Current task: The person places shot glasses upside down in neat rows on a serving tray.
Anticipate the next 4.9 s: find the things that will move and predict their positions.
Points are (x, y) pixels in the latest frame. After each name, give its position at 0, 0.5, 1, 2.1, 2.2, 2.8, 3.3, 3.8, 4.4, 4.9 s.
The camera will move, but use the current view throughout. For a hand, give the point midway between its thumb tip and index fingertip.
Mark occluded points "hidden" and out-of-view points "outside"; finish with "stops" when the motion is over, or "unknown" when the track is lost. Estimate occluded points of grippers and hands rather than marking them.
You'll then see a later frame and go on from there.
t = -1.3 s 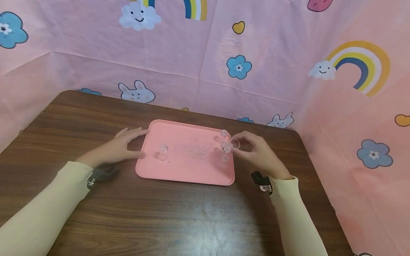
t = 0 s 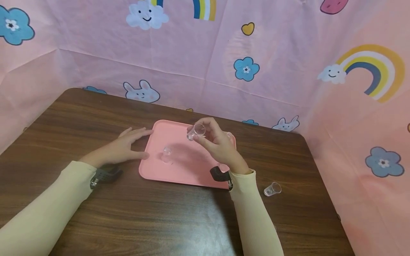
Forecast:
clear shot glass: (196, 132) (190, 137) (191, 132) (190, 132) (189, 133) (191, 130) (188, 135) (174, 138) (170, 141) (170, 141)
right hand: (188, 133) (179, 141) (183, 134) (185, 133) (184, 134) (187, 130) (182, 133) (167, 135) (164, 137) (228, 159)

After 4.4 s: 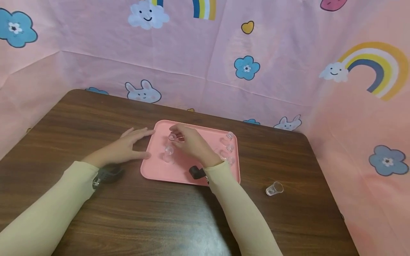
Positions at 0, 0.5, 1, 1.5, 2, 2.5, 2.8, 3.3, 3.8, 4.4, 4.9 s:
clear shot glass: (275, 188) (275, 189) (276, 189) (273, 184) (252, 160) (224, 143) (210, 137) (203, 130) (196, 127) (200, 126) (199, 131)
right hand: (165, 136) (228, 158) (268, 185) (266, 184) (243, 160) (214, 143) (200, 136) (193, 132) (188, 130) (190, 127) (190, 132)

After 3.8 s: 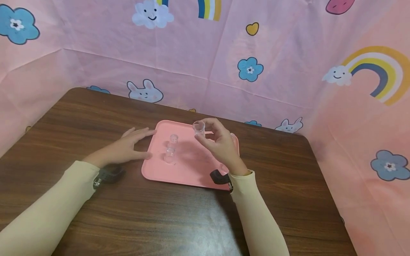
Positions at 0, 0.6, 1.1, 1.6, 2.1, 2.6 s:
clear shot glass: (199, 129) (203, 128) (202, 132) (202, 129) (193, 129) (179, 130)
right hand: (190, 131) (193, 128) (192, 133) (196, 129) (187, 126) (173, 126)

